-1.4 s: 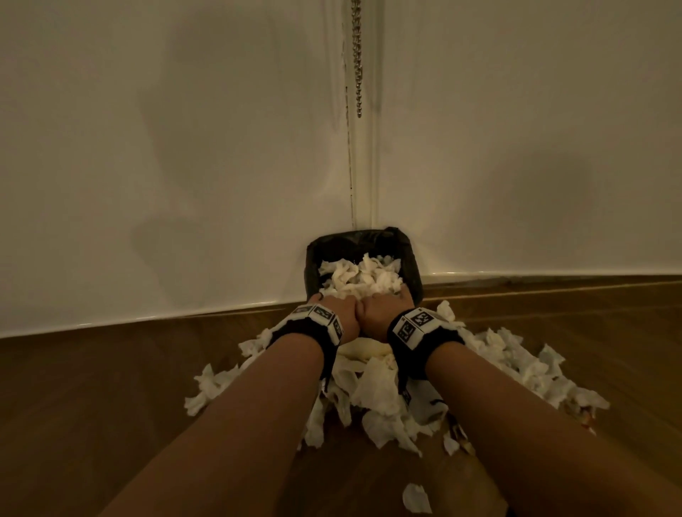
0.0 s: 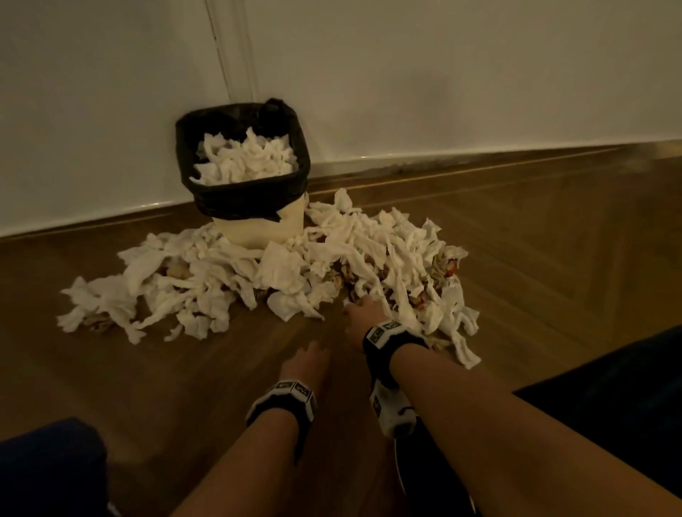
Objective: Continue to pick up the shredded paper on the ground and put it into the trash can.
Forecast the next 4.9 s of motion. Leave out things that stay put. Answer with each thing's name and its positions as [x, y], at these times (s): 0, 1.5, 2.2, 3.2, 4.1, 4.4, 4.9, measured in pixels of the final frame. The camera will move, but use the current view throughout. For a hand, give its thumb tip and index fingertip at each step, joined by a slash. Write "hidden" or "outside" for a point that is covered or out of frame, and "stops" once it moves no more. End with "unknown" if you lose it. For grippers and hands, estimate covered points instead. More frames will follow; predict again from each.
small flat white paper scrap: hidden [310, 330] [290, 277] [203, 137] hidden hidden hidden
handful of brown and white paper: hidden [373, 299] [347, 226] [283, 108] [254, 147] [251, 149] [248, 152]
left hand: [320, 364]/[321, 356] [305, 331]/[309, 328] [269, 285]/[291, 273] [192, 137]/[216, 126] [238, 179]/[234, 174] [240, 177]/[235, 184] [237, 170]/[230, 154]
right hand: [346, 325]/[346, 311] [375, 293]/[372, 300] [366, 209]/[368, 224] [311, 111]/[299, 69] [242, 161]/[250, 170] [243, 154]/[269, 158] [262, 127]/[263, 128]

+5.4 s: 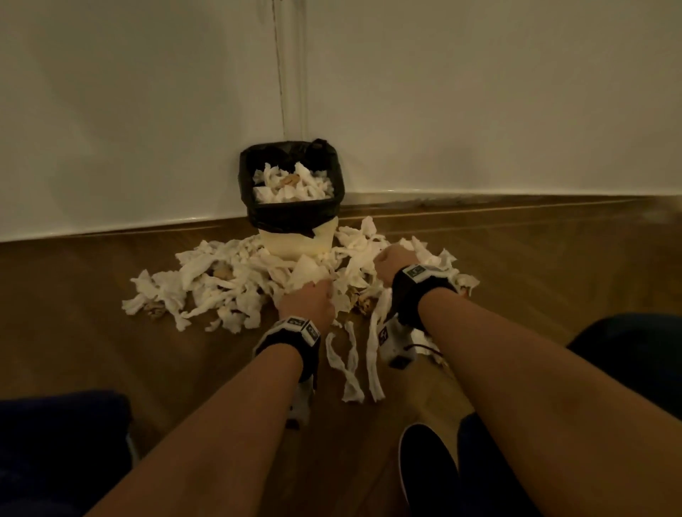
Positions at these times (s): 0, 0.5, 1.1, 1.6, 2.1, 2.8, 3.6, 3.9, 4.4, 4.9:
twisted forked white paper strip: [347, 367] [347, 367] [345, 373] [338, 350] [323, 309] [263, 188] [286, 179] [278, 180] hidden hidden
long white paper strip: [373, 350] [373, 350] [365, 340] [376, 322] [349, 307] [307, 199] [307, 179] [300, 183] hidden hidden
left hand: [329, 298]/[325, 292] [356, 374]/[359, 339] [344, 371]/[340, 359] [337, 355]/[328, 361] [324, 309]/[317, 309] [263, 191]/[262, 167] [270, 175]/[272, 171] [271, 185]/[270, 178] [287, 189]/[283, 190] [244, 221]/[242, 218]
right hand: [378, 262]/[376, 270] [374, 355]/[363, 341] [372, 355]/[370, 349] [376, 342]/[375, 337] [365, 291]/[354, 294] [321, 182]/[310, 185] [303, 167]/[313, 169] [305, 184]/[309, 177] [293, 195]/[292, 197] [260, 201]/[270, 215]

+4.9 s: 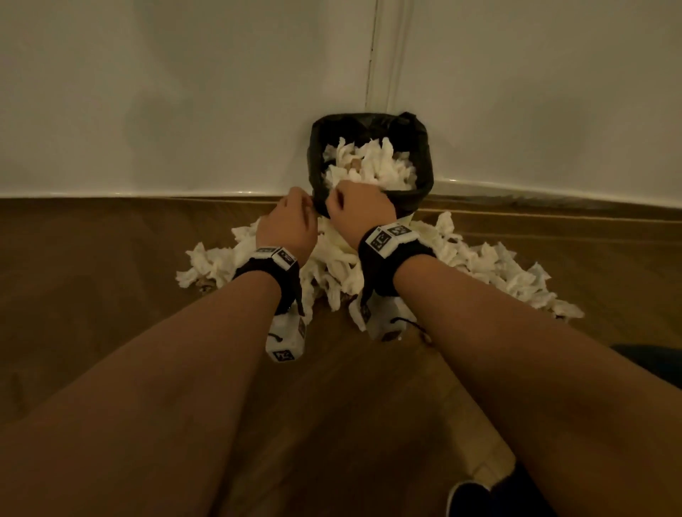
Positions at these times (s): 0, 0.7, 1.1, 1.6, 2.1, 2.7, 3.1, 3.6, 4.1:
white paper wad: hidden hidden [316, 307] [335, 310] [349, 305] [428, 164] [428, 132] [398, 163] [385, 158]
small white paper shred: hidden hidden [289, 327] [291, 330] [291, 313] [329, 166] [378, 128] [360, 147] hidden
left hand: [309, 208]/[307, 204] [289, 320]/[291, 304] [279, 324]/[279, 325] [282, 321]/[280, 323] [284, 309]/[287, 305] [321, 166]/[329, 162] [375, 120]/[380, 123] [375, 176]/[367, 172] [368, 180]/[371, 169]
right hand: [331, 187]/[341, 206] [300, 320]/[289, 305] [317, 305]/[318, 297] [337, 307]/[329, 301] [356, 294]/[352, 301] [450, 124]/[423, 157] [435, 128]/[427, 123] [397, 179]/[402, 173] [386, 184]/[384, 169]

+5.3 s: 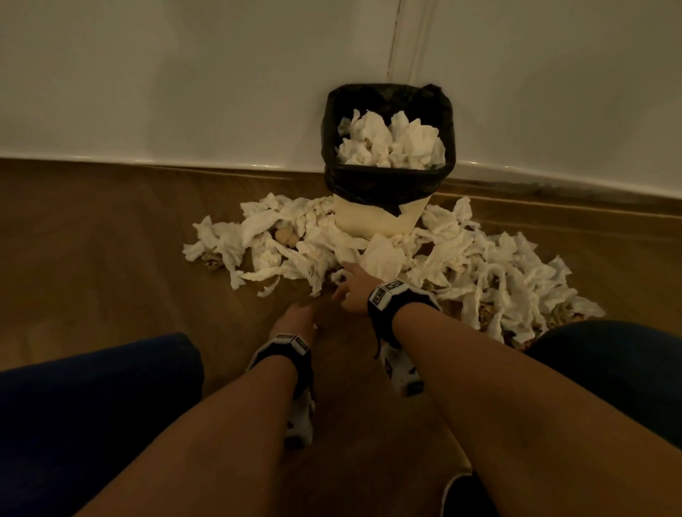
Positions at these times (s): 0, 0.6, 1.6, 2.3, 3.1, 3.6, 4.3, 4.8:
tiny crumpled white paper scrap: hidden [324, 308] [408, 84] hidden hidden hidden hidden hidden
small twisted white paper scrap: [339, 277] [343, 301] [430, 80] [401, 138] hidden hidden hidden hidden
large crumpled white tissue: [383, 259] [383, 259] [383, 259] [383, 259] [383, 259] [383, 259] [365, 261] [372, 267]
left hand: [313, 322]/[314, 311] [323, 308]/[322, 305] [412, 79]/[412, 71] [392, 186]/[391, 161] [345, 171]/[356, 153] [333, 250]/[342, 246] [336, 259]/[335, 258] [332, 250]/[332, 245]
right hand: [345, 299]/[333, 294] [347, 287]/[352, 286] [443, 80]/[442, 67] [403, 153]/[404, 155] [404, 143]/[405, 153] [378, 244]/[381, 246] [385, 257]/[382, 256] [395, 251]/[387, 245]

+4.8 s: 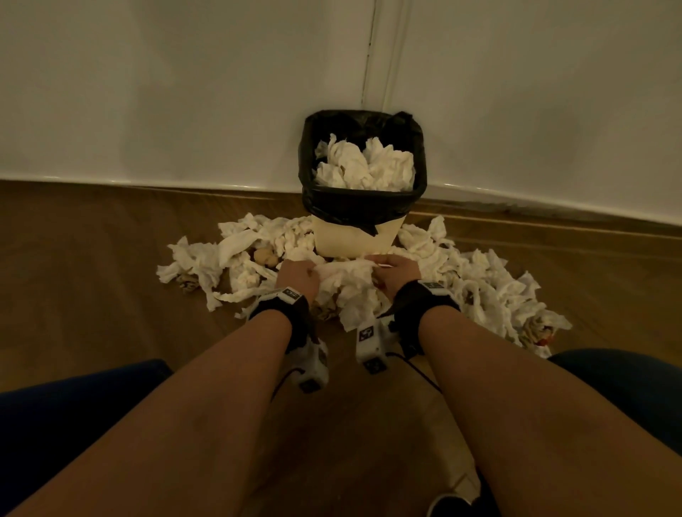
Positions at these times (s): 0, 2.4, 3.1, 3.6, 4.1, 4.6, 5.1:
large crumpled white tissue: [351, 286] [366, 298] stops
small white paper clump: hidden hidden [292, 176] [352, 110] [357, 147] [339, 163] hidden
right hand: [373, 270]/[365, 264] [312, 326]/[308, 311] [410, 163]/[401, 165] [428, 117]/[434, 72] [393, 153]/[390, 146] [349, 194]/[358, 183] [360, 182]/[363, 172]

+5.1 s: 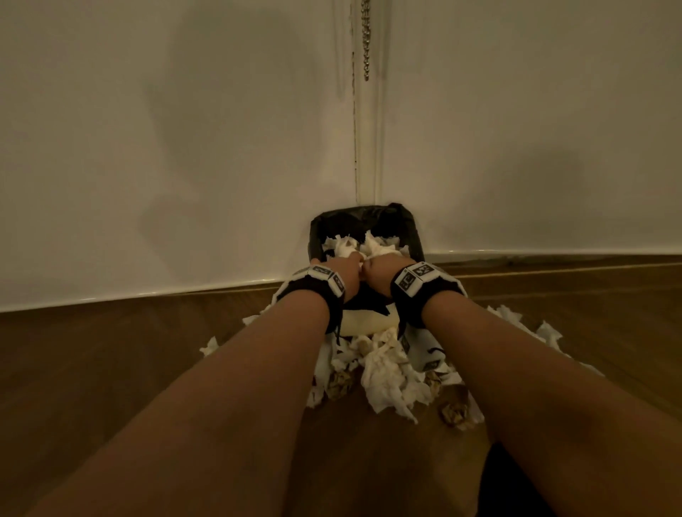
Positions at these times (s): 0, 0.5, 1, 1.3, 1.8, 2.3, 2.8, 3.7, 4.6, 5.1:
large crumpled white tissue: [389, 378] [389, 378] [389, 378] [392, 374] [395, 413] [393, 395] [400, 383] stops
crumpled brown paper ball: [455, 413] [455, 413] [455, 413] [447, 405] [443, 400] [438, 396] [430, 398] [427, 266] hidden hidden
torn white tissue piece: hidden hidden hidden hidden hidden hidden [364, 389] [362, 270] [355, 260] hidden
left hand: [352, 276]/[357, 262] [396, 332]/[395, 328] [399, 401]/[403, 385] [400, 425]/[404, 394] [388, 429]/[381, 429] [385, 396]/[377, 377] [359, 364]/[361, 372] [356, 254]/[354, 255] [348, 264]/[353, 256] [361, 267]/[361, 259]
right hand: [366, 270]/[367, 258] [443, 280]/[445, 293] [453, 394]/[450, 395] [443, 411]/[443, 397] [448, 415]/[444, 415] [440, 406]/[434, 400] [423, 400]/[420, 389] [422, 264]/[421, 259] [379, 259]/[383, 253] [375, 267]/[376, 261]

